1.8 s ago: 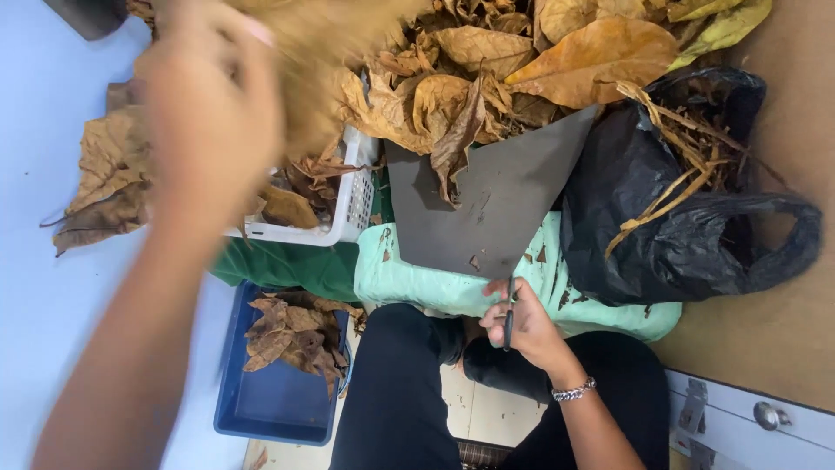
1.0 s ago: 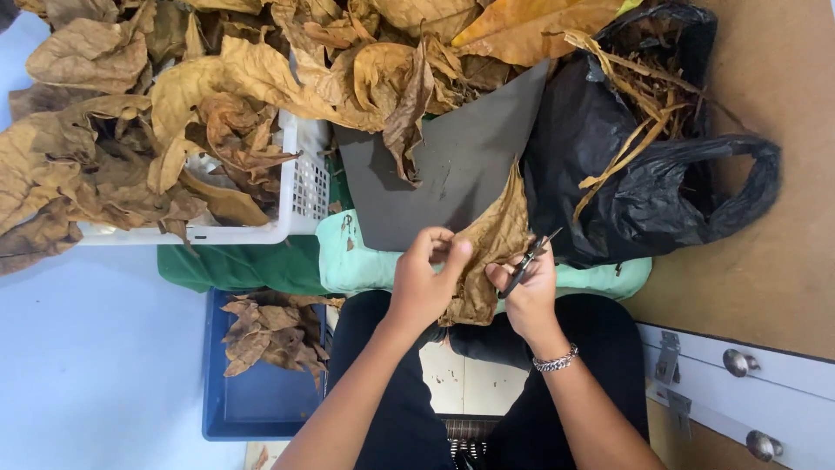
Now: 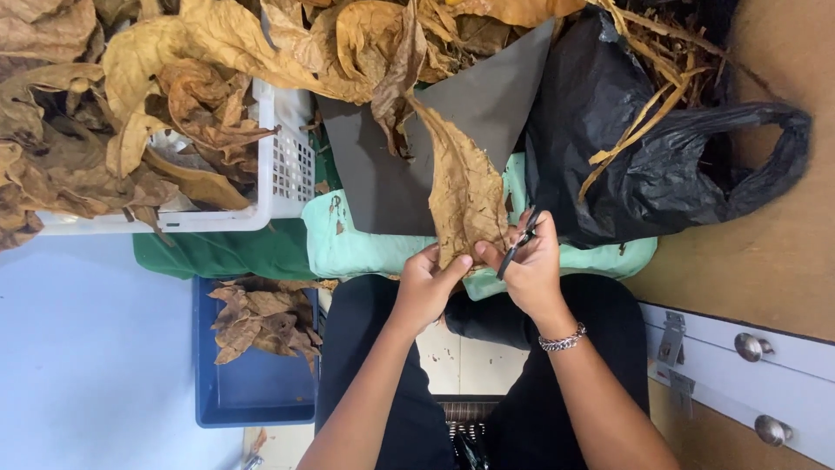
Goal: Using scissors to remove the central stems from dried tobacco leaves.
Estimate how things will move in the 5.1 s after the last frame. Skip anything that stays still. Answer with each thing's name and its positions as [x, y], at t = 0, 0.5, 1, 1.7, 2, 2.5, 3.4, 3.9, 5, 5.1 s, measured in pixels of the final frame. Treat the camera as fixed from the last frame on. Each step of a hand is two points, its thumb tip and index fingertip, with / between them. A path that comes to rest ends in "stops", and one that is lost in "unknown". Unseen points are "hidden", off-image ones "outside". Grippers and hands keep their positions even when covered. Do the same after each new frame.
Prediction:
black-handled scissors: [519, 242] [567, 229] [512, 260] [559, 288] [586, 278] [673, 178] [587, 248] [495, 300] [518, 296] [514, 296]
folded tan tobacco leaf: [466, 193] [507, 262] [481, 254] [491, 243] [510, 239] [656, 123] [399, 207] [359, 250] [446, 209] [460, 211]
left hand: [473, 256]/[469, 248] [470, 306]/[467, 299] [493, 238]/[486, 229] [548, 236]/[552, 247] [575, 236]/[586, 247] [679, 123]/[626, 143] [540, 273]/[488, 277] [457, 316]/[433, 324] [454, 305]/[457, 315] [462, 301]/[459, 314]
right hand: [478, 242]/[518, 229] [513, 225]/[548, 212] [469, 274]/[507, 249] [512, 313]/[532, 287] [537, 302]/[552, 289] [628, 177]/[617, 226] [523, 261]/[535, 220] [457, 324]/[461, 319] [471, 318]/[464, 308] [465, 315]/[462, 303]

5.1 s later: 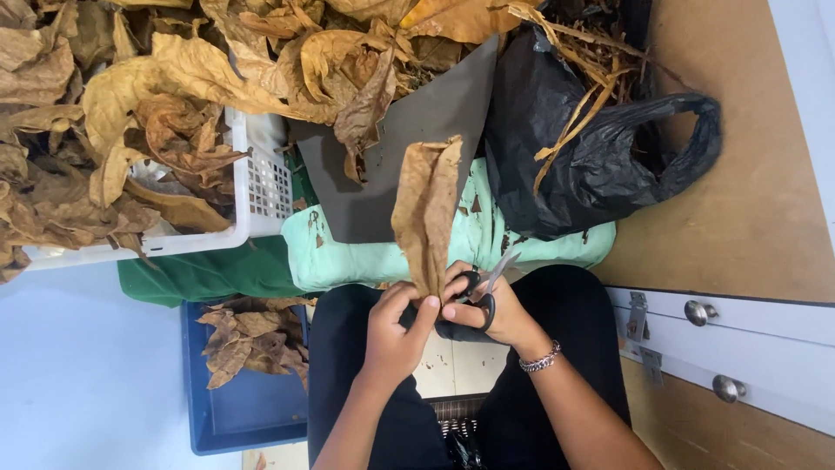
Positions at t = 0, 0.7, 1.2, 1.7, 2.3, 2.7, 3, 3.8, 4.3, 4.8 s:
black-handled scissors: [484, 287] [470, 256] [476, 254] [492, 249] [458, 310] [453, 298] [455, 293] stops
folded tan tobacco leaf: [427, 213] [416, 178] [429, 174] [430, 171] [415, 164] [403, 163] [415, 171] [409, 168] [405, 168] [415, 172]
left hand: [434, 295]/[433, 309] [435, 245]/[432, 255] [438, 248]/[429, 266] [449, 257]/[446, 251] [437, 244]/[437, 243] [431, 241]/[432, 239] [442, 248]/[441, 245] [434, 246]/[437, 250] [433, 245]/[435, 252] [439, 250]/[441, 259]
right hand: [440, 309]/[436, 298] [433, 260]/[441, 260] [439, 257]/[446, 263] [453, 245]/[454, 247] [431, 330]/[441, 319] [428, 323]/[441, 320] [431, 314]/[449, 317] [435, 315]/[449, 322] [437, 312]/[452, 320] [433, 308]/[452, 321]

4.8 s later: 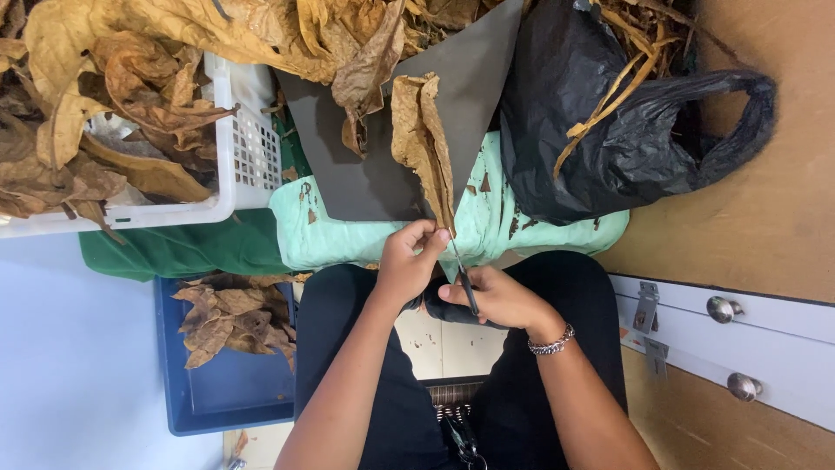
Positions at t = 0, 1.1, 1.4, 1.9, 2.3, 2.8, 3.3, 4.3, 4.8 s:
folded tan tobacco leaf: [423, 144] [407, 141] [408, 141] [425, 145] [425, 146] [441, 151] [443, 152] [426, 165] [440, 168]
right hand: [438, 294]/[457, 307] [440, 295]/[461, 309] [440, 293]/[459, 307] [439, 280]/[463, 304] [443, 278]/[470, 304] [444, 274]/[471, 303] [444, 269]/[467, 303] [444, 273]/[474, 304] [445, 273]/[478, 305]

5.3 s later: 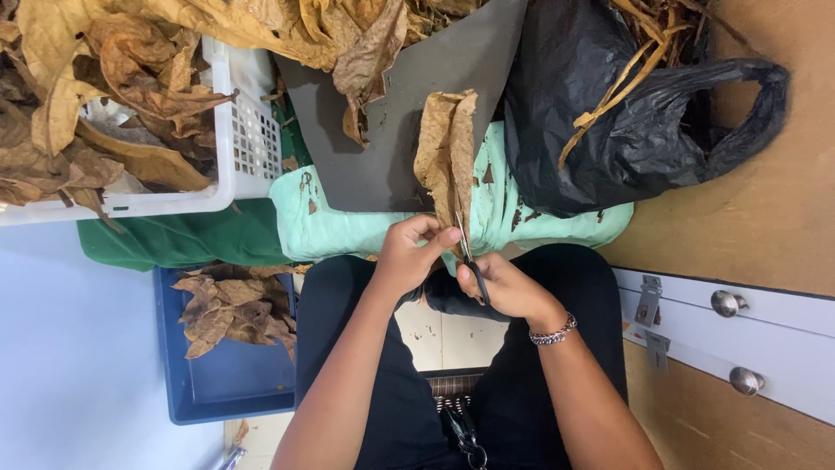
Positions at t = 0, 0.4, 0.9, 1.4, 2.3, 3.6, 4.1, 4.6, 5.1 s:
folded tan tobacco leaf: [446, 159] [453, 160] [459, 159] [449, 165] [441, 175] [434, 177] [433, 180] [427, 182] [426, 183]
left hand: [461, 230]/[449, 242] [463, 232]/[453, 242] [465, 236]/[454, 243] [465, 238]/[454, 245] [464, 232]/[444, 242] [462, 230]/[446, 252] [457, 226]/[442, 238] [456, 230]/[451, 225] [462, 226]/[439, 253]

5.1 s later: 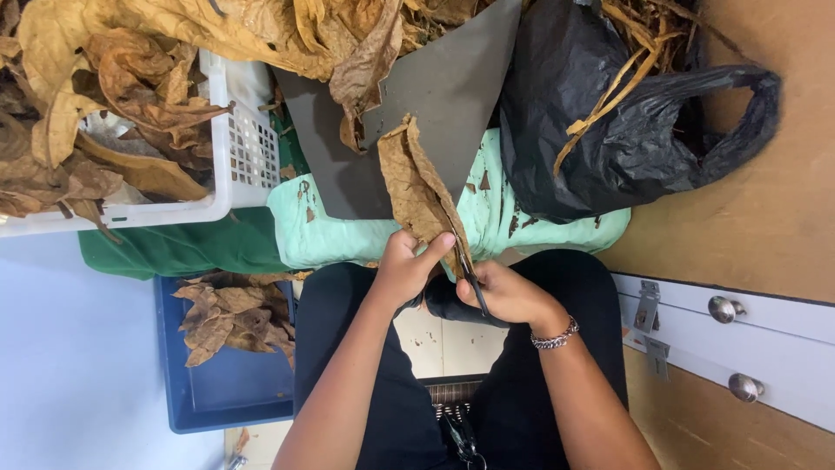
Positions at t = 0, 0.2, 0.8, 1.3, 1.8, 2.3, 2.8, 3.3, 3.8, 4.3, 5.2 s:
black-handled scissors: [471, 277] [473, 280] [471, 273] [471, 278] [469, 275] [510, 235] [514, 233] [506, 243] [511, 236] [513, 229] [465, 276]
folded tan tobacco leaf: [421, 191] [418, 194] [420, 193] [419, 199] [398, 192] [421, 196] [457, 190] [462, 189] [445, 182] [443, 184] [411, 178]
left hand: [458, 233]/[435, 260] [455, 230]/[418, 268] [448, 243]/[450, 240] [460, 236]/[415, 265] [440, 230]/[428, 248] [456, 237]/[449, 238] [467, 242]/[463, 236] [458, 242]/[459, 232] [456, 236]/[455, 229] [460, 236]/[460, 224] [437, 227]/[433, 223]
right hand: [450, 275]/[481, 302] [449, 273]/[479, 304] [452, 273]/[482, 301] [450, 270]/[481, 301] [447, 281]/[479, 303] [468, 253]/[467, 242] [469, 237]/[474, 236] [461, 245]/[475, 236] [470, 236]/[477, 238] [471, 235]/[476, 244] [440, 296]/[463, 309]

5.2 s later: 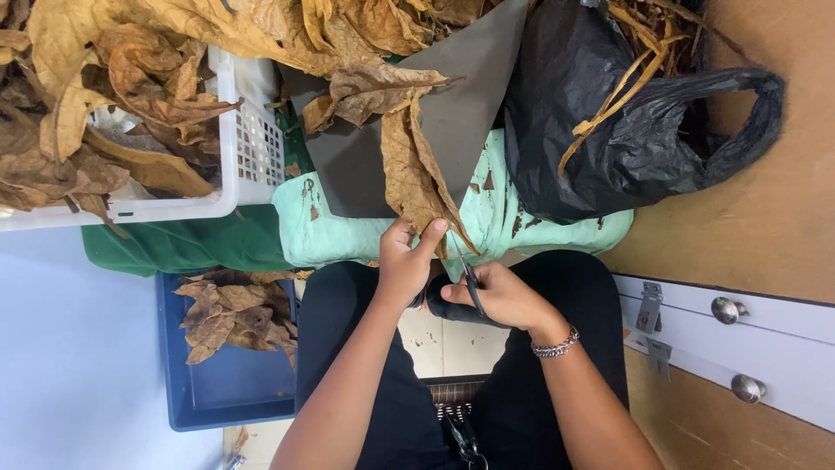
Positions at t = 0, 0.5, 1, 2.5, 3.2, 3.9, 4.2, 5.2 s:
folded tan tobacco leaf: [416, 176] [429, 175] [432, 178] [449, 192] [445, 200] [442, 205] [443, 211] [443, 217]
left hand: [441, 226]/[437, 222] [448, 231]/[446, 232] [445, 234]/[447, 232] [468, 237]/[452, 261] [462, 242]/[461, 236] [454, 240]/[450, 242] [454, 246]/[450, 249] [446, 231]/[449, 222]
right hand: [443, 294]/[466, 307] [442, 286]/[468, 304] [440, 280]/[472, 302] [450, 258]/[478, 292] [452, 267]/[483, 296] [450, 268]/[480, 296] stops

